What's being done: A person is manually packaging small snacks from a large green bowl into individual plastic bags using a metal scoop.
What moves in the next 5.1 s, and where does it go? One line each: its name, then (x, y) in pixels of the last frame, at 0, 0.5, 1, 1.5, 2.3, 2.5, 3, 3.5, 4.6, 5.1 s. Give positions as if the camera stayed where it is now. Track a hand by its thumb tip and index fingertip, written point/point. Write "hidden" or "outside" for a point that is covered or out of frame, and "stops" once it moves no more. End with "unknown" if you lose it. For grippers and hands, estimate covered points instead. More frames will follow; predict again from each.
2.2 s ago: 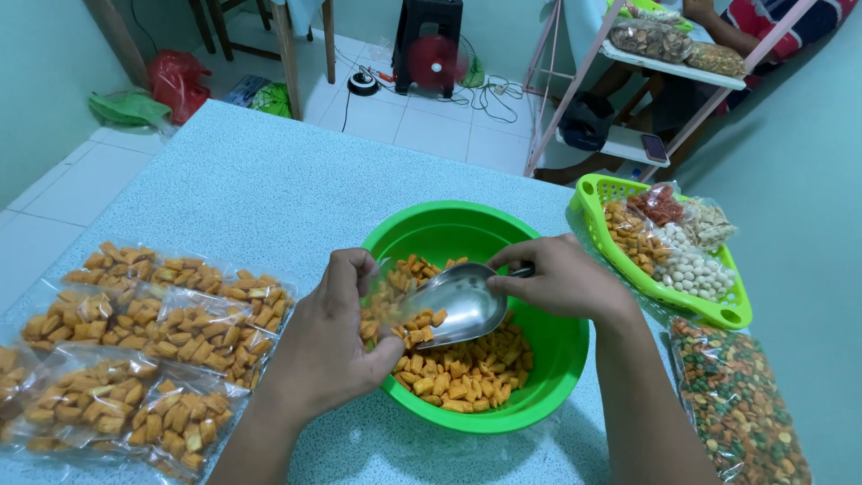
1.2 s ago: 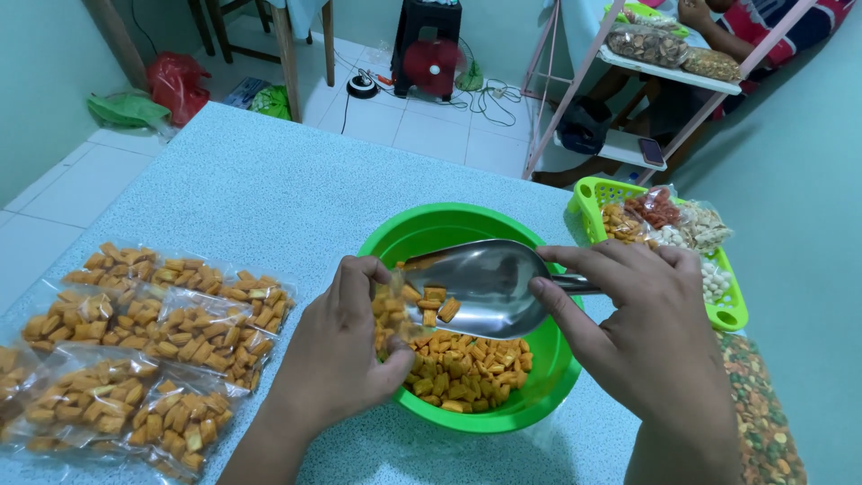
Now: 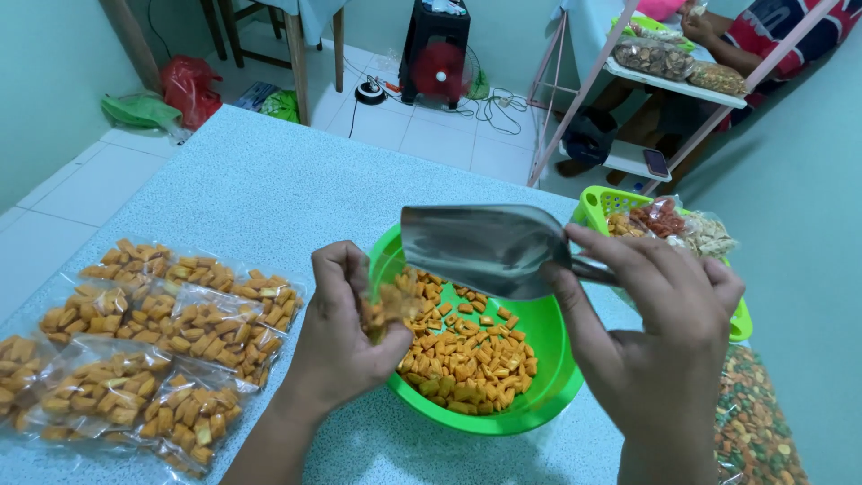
metal scoop: (492, 251) (472, 305) (477, 306) (477, 306) (477, 306) (477, 306) (477, 306) (477, 306) (476, 307) (490, 289)
clear plastic bag partly filled with orange snacks: (389, 304) (347, 325) (401, 406) (488, 361) (466, 312) (460, 294) (458, 291) (458, 291) (375, 377) (350, 396)
left hand: (391, 323)/(363, 279) (337, 345)/(351, 272) (393, 437)/(449, 360) (443, 439)/(484, 336) (408, 310)/(421, 270) (404, 311)/(419, 273) (395, 293)/(416, 264) (359, 266)/(413, 263) (303, 390)/(324, 373) (275, 407)/(304, 393)
right hand: (548, 270)/(569, 233) (500, 292)/(508, 280) (458, 392)/(423, 363) (538, 325)/(552, 316) (578, 285)/(590, 283) (566, 284)/(576, 276) (566, 299)/(568, 287) (554, 322)/(556, 261) (514, 297)/(521, 264) (525, 274)/(530, 266)

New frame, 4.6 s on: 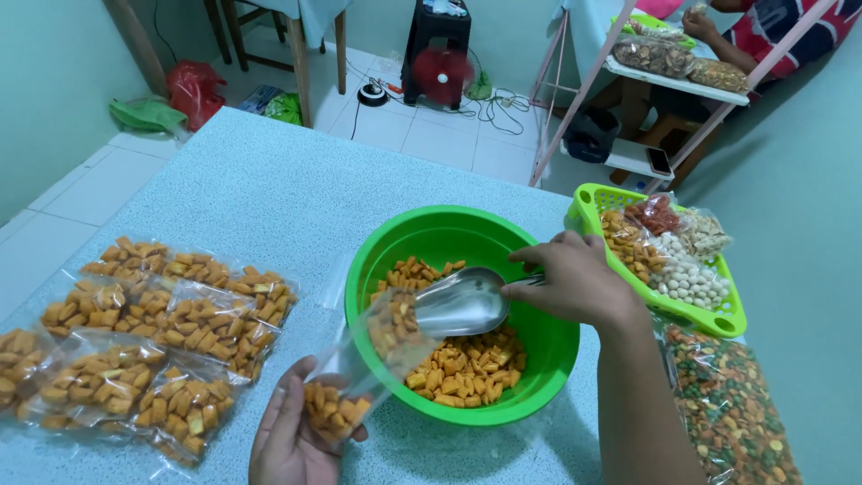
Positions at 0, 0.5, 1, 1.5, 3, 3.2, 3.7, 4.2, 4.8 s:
metal scoop: (465, 302) (478, 283) (468, 268) (463, 284) (485, 314) (500, 273) (463, 291) (459, 297) (502, 277)
clear plastic bag partly filled with orange snacks: (364, 369) (341, 388) (344, 387) (355, 388) (366, 388) (366, 383) stops
left hand: (292, 381)/(314, 365) (267, 398)/(296, 385) (277, 401)/(301, 384) (285, 403)/(306, 384) (296, 403)/(311, 385) (285, 408)/(311, 375) (294, 407)/(315, 376) stops
right hand: (500, 290)/(508, 258) (511, 268)/(517, 260) (493, 262)/(501, 249) (488, 270)/(497, 266) (548, 322)/(562, 290) (557, 279)/(567, 257) (487, 274)/(495, 265) (487, 277)/(492, 275) (553, 261)/(552, 251)

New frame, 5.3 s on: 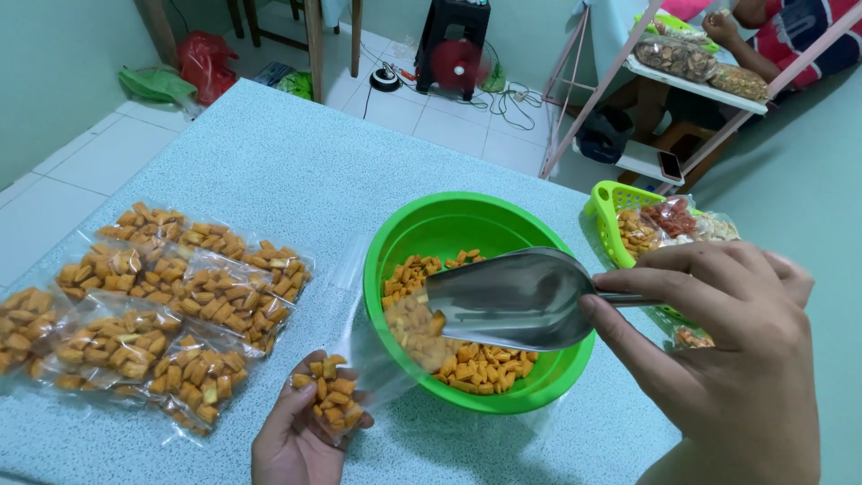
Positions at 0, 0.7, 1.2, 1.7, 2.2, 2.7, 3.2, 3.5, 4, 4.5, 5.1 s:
metal scoop: (516, 299) (505, 263) (470, 277) (505, 265) (509, 294) (495, 308) (476, 291) stops
clear plastic bag partly filled with orange snacks: (369, 366) (362, 362) (357, 369) (357, 368) (356, 367) (355, 373) (361, 369) (360, 366) (378, 362) (391, 370) (400, 348)
left hand: (310, 384)/(324, 356) (319, 388)/(316, 350) (311, 391)/(309, 351) (306, 389)/(312, 347) (301, 391)/(311, 346) (298, 391)/(313, 350) (298, 391)/(315, 351) (293, 396)/(309, 350) (363, 429)/(339, 351) (371, 420)/(370, 381) (378, 387)/(379, 372)
right hand: (588, 305)/(605, 288) (543, 253)/(553, 240) (502, 264)/(506, 257) (551, 251)/(549, 247) (571, 285)/(576, 263) (561, 288)/(563, 270) (511, 269)/(516, 269) (490, 347)/(465, 277) (469, 338)/(445, 338) (463, 341)/(442, 341) (481, 365)/(460, 293)

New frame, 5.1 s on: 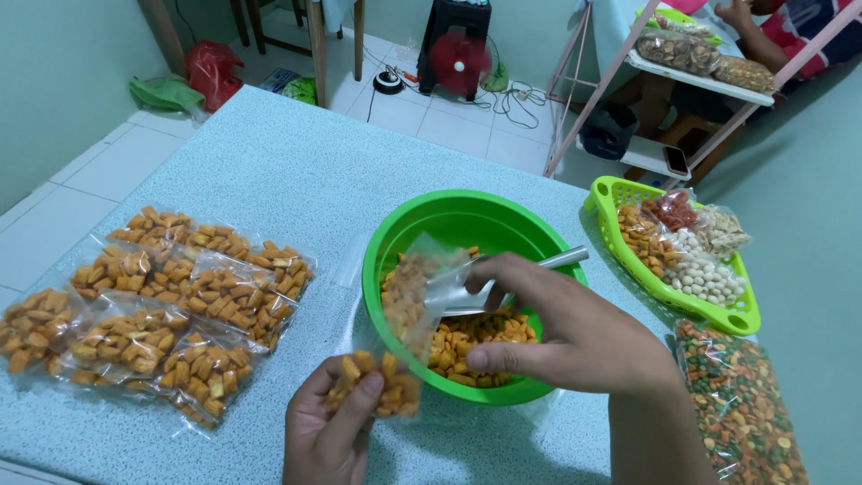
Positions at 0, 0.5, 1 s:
clear plastic bag partly filled with orange snacks: (397, 344) (490, 260) (495, 259)
left hand: (376, 381)/(377, 366) (455, 297)/(462, 285) (470, 278)/(472, 283)
right hand: (469, 355)/(452, 288) (492, 283)/(467, 285) (490, 271)/(482, 276)

